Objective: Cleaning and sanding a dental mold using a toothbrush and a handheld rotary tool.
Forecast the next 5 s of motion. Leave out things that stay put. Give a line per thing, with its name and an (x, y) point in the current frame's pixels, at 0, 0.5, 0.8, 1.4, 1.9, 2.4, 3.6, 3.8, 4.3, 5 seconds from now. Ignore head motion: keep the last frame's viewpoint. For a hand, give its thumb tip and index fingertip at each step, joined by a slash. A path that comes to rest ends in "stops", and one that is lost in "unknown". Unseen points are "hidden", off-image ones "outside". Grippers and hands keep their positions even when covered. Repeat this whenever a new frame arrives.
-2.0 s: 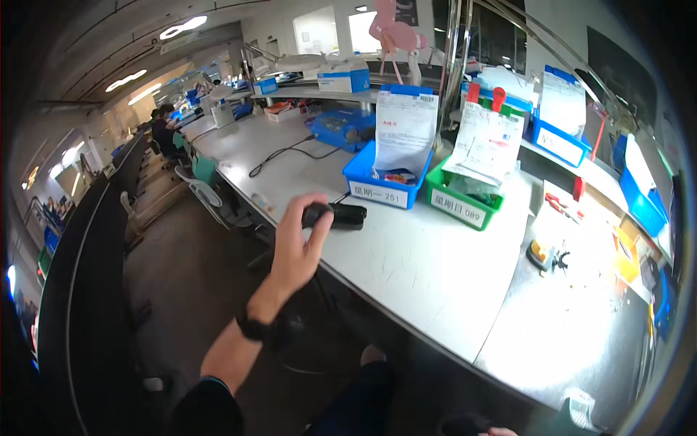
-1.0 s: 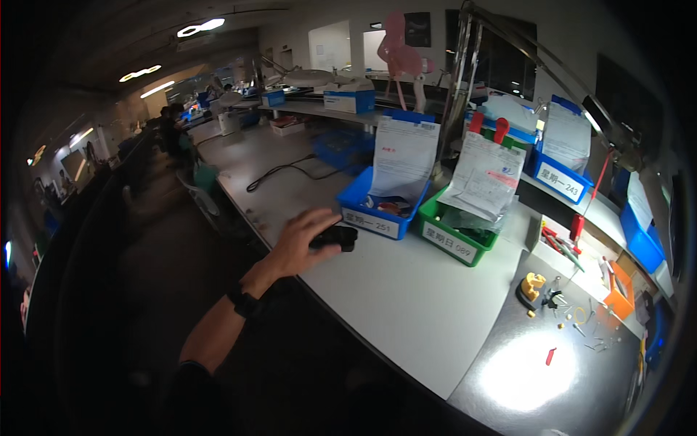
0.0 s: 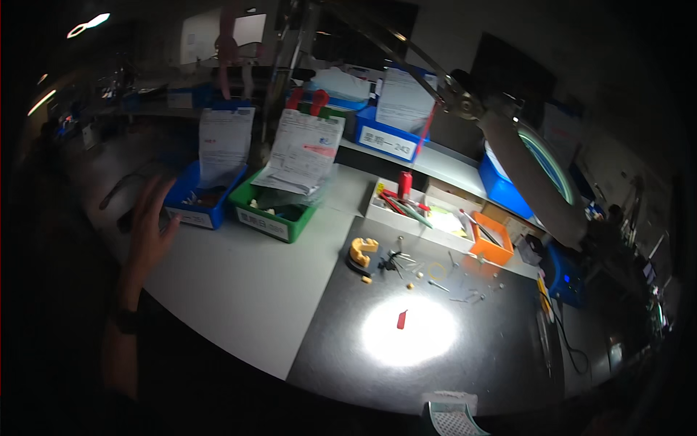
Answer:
yellow dental mold on black base: (364, 254) (364, 254) (364, 254) (364, 254) (364, 254) (364, 254) (428, 338) (419, 338) (441, 332) (399, 339)
handheld rotary tool: (544, 340) (544, 340) (544, 340) (544, 340) (545, 336) (548, 322) stops
left hand: (171, 220)/(167, 184) outside outside/(572, 416) unknown

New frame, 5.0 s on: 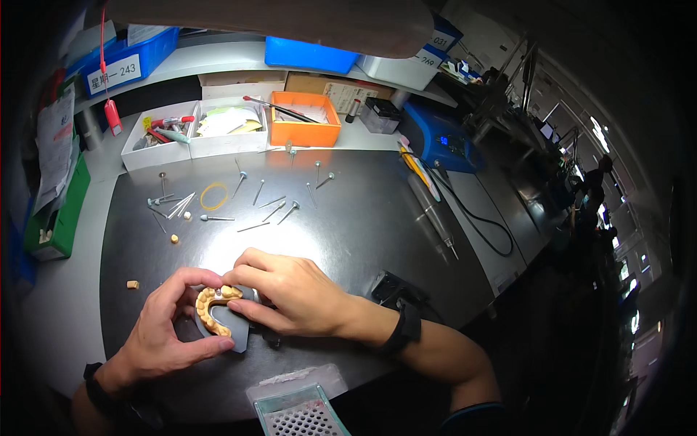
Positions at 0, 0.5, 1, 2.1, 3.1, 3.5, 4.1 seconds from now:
yellow dental mold on black base: (219, 311) (218, 319) (227, 323) (243, 330) (259, 330) (261, 328) (247, 332)
oblong yellow tooth die: (133, 284) (133, 284) (133, 284) (133, 284) hidden hidden (188, 330)
left hand: (231, 348)/(218, 285) (230, 357)/(218, 294) (238, 358)/(225, 299) (266, 359)/(248, 306) (158, 274)/(154, 248) (143, 294)/(139, 278) (201, 333)/(197, 318)
right hand: (238, 308)/(228, 284) (238, 317)/(228, 290) (243, 318)/(232, 289) (266, 327)/(258, 304) (269, 321)/(265, 306) (271, 316)/(264, 301) (355, 186)/(357, 183)

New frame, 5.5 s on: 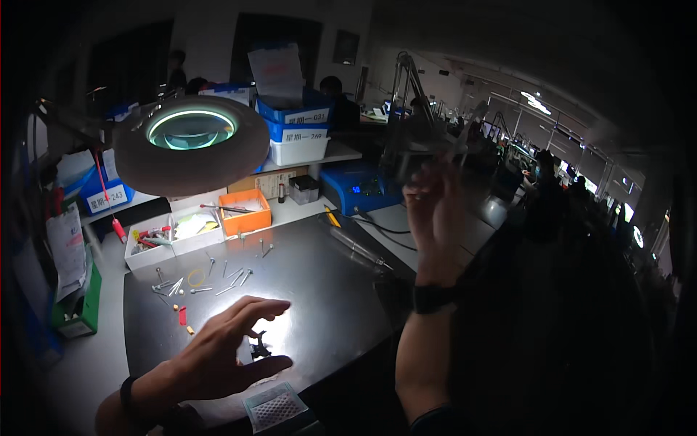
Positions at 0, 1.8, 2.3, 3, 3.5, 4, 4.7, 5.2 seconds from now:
yellow dental mold on black base: hidden hidden hidden (239, 355) (234, 377) (238, 385) (238, 386) (242, 396)
pink and teal toothbrush: (463, 142) hidden hidden (305, 323) (294, 366) (290, 370) (287, 378) (311, 376)
left hand: (284, 371)/(280, 303) (266, 396)/(256, 343) (259, 389)/(246, 334) (243, 381)/(241, 333) (227, 396)/(245, 360) (224, 403)/(249, 375) (237, 407)/(257, 375) (240, 414)/(260, 380)

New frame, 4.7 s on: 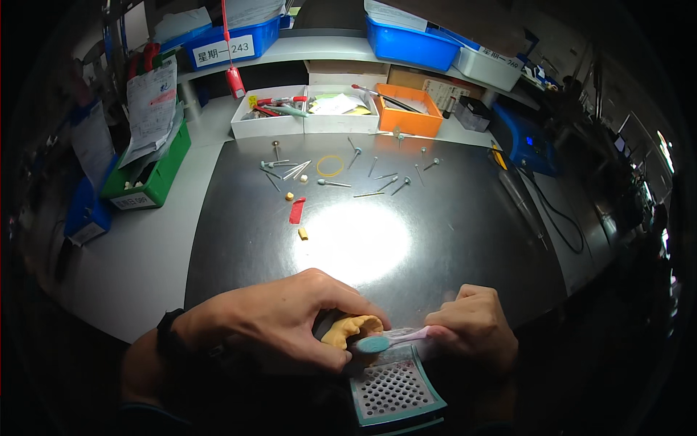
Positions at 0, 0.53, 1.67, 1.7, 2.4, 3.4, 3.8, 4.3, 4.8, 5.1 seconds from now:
yellow dental mold on black base: (353, 332) (362, 352) (339, 353) (333, 353) (361, 337) (351, 269) (353, 268) (335, 303) stops
pink and teal toothbrush: (412, 336) (447, 347) (406, 358) (402, 358) (479, 352) (537, 121) (464, 161) (421, 195) (411, 203) (411, 203)
small rounded yellow tooth die: (289, 196) (289, 196) (289, 196) (289, 196) (289, 196) (289, 196) (289, 196) (297, 201) (303, 205) (307, 202)
left hand: (345, 366)/(387, 325) (344, 377)/(393, 339) (340, 374)/(390, 343) (337, 375)/(387, 343) (346, 357)/(375, 311) (351, 301)/(345, 245) (378, 297)/(363, 245) (331, 242)/(326, 213) (297, 209)/(299, 193) (305, 209)/(305, 199)
right hand: (425, 331)/(436, 326) (453, 344)/(463, 341) (423, 355)/(438, 343) (421, 355)/(436, 343) (475, 354)/(484, 347) (538, 124)/(517, 123) (481, 169)/(476, 161) (438, 207)/(441, 196) (411, 234)/(401, 199) (417, 232)/(402, 207)

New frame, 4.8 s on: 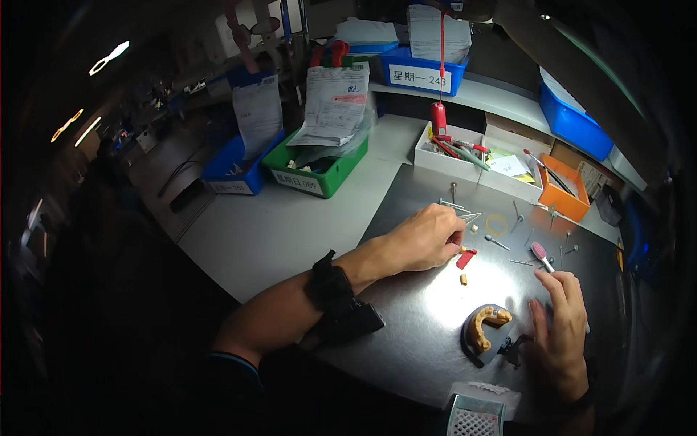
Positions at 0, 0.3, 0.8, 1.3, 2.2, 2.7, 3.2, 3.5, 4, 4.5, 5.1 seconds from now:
small rounded yellow tooth die: (461, 250) (466, 249) (506, 323) (523, 299) hidden hidden hidden hidden hidden hidden hidden
left hand: (454, 251)/(458, 237) (461, 254)/(463, 245) (496, 323)/(508, 315) (521, 301)/(527, 298) (551, 238)/(550, 225) (549, 278)/(545, 267) (536, 277)/(532, 277) (526, 288)/(525, 279) (523, 285)/(524, 274) (527, 284)/(529, 270) (520, 278)/(525, 260)
right hand: (537, 307)/(543, 274) (543, 307)/(541, 282) (510, 341)/(522, 314) (510, 342)/(527, 313) (499, 345)/(509, 324) (475, 310)/(473, 294) (482, 235)/(486, 224) (473, 234)/(471, 221) (442, 282)/(443, 265) (445, 300)/(437, 282) (415, 339)/(401, 270)

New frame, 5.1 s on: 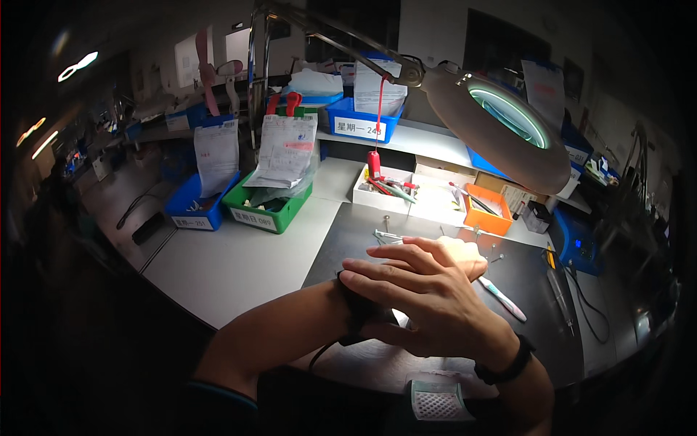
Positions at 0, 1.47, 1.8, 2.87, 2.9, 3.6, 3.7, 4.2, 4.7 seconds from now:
small rounded yellow tooth die: hidden hidden (428, 284) (409, 305) (408, 304) hidden hidden hidden hidden
left hand: (448, 286)/(450, 271) (475, 192)/(472, 183) (427, 289)/(433, 286) (407, 305)/(410, 299) (406, 304)/(409, 299) (393, 306)/(391, 282) (398, 307)/(397, 284) (397, 312)/(402, 293) (412, 318)/(418, 300)
right hand: (365, 332)/(346, 278) (405, 320)/(397, 292) (476, 280)/(472, 275) (448, 290)/(436, 285) (452, 285)/(436, 284) (416, 323)/(424, 310) (419, 322)/(423, 309) (427, 325)/(420, 302) (426, 328)/(419, 305)

